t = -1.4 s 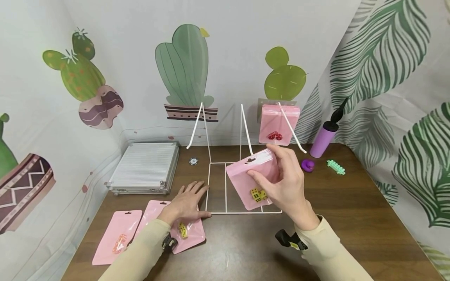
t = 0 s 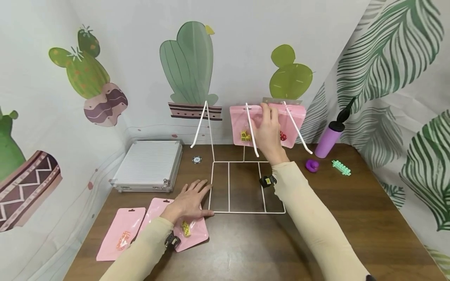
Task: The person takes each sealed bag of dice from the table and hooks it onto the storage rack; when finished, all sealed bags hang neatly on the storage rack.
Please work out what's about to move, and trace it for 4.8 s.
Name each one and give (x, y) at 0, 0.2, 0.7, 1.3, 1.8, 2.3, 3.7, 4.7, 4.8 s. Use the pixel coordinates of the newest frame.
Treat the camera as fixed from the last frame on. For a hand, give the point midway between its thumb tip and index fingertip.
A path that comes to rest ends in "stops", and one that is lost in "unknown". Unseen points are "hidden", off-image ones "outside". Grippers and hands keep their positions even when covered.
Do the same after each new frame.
pink bag of multicolored dice: (155, 215) (155, 215) (155, 215) (155, 215) (155, 215) (155, 215) (155, 215) (159, 223) (160, 223)
right hand: (257, 111) (255, 110) (257, 115) (256, 141) (263, 162) (274, 180) (280, 198) (280, 198) unknown

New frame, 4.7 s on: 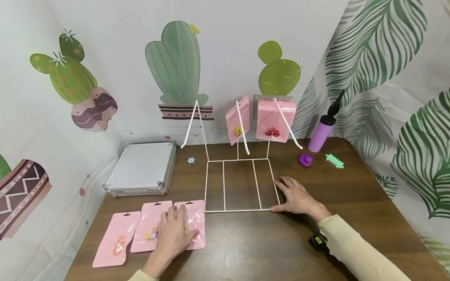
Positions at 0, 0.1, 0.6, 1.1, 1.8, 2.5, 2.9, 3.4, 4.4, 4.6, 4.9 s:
pink bag of yellow dice: (189, 225) (189, 225) (188, 225) (187, 224) (215, 214) (243, 194) (246, 184) (246, 182) (239, 127) (238, 122) (238, 123)
left hand: (191, 219) (191, 218) (185, 217) (183, 214) (211, 204) (236, 187) (239, 176) (239, 173) (235, 123) (233, 117) (233, 118)

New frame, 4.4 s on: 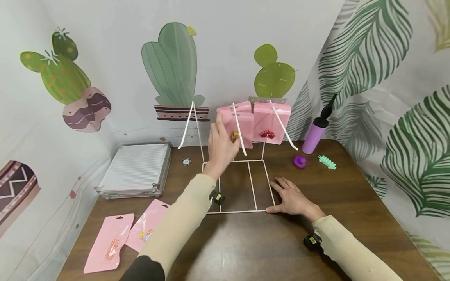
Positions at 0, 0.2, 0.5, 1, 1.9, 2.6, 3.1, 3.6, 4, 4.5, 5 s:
pink bag of multicolored dice: (148, 226) (148, 226) (148, 226) (148, 226) (148, 226) (148, 226) (157, 224) (157, 225) (158, 227) stops
left hand: (231, 125) (229, 119) (229, 119) (229, 126) (215, 175) (179, 200) (157, 212) (154, 216) stops

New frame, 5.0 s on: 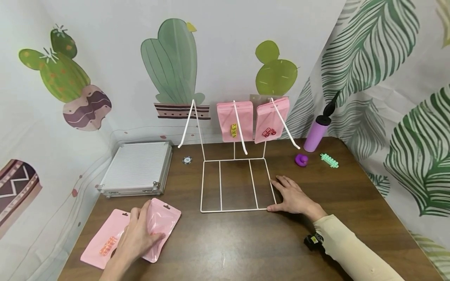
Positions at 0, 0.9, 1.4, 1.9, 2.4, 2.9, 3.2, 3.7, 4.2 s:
pink bag of multicolored dice: (158, 229) (170, 203) (179, 186) (179, 170) (180, 171) (191, 139) (195, 122) stops
left hand: (157, 217) (167, 193) (174, 179) (176, 164) (178, 164) (188, 132) (192, 115) (191, 115) (185, 124)

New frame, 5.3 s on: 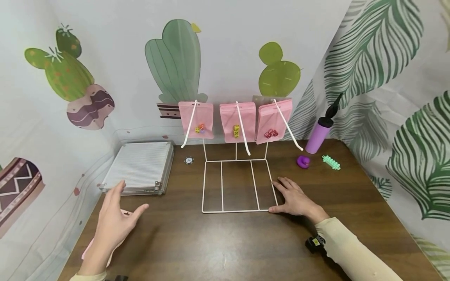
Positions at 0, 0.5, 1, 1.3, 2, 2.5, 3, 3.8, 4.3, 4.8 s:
pink bag of orange dice: (108, 241) (113, 236) (114, 236) (116, 235) (117, 239) (118, 237) (120, 232) (145, 208) (165, 190) (179, 170)
left hand: (135, 192) (120, 211) (113, 228) (114, 231) (113, 230) (112, 227) (115, 224) (140, 201) (162, 183) (175, 164)

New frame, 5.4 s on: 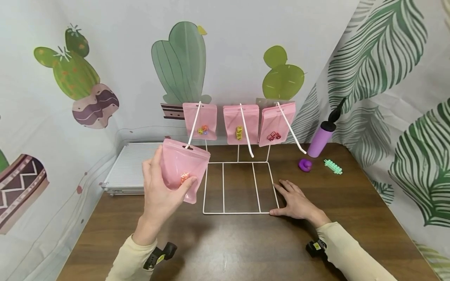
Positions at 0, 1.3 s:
pink bag of orange dice: (184, 170) (200, 125)
left hand: (180, 164) (196, 119)

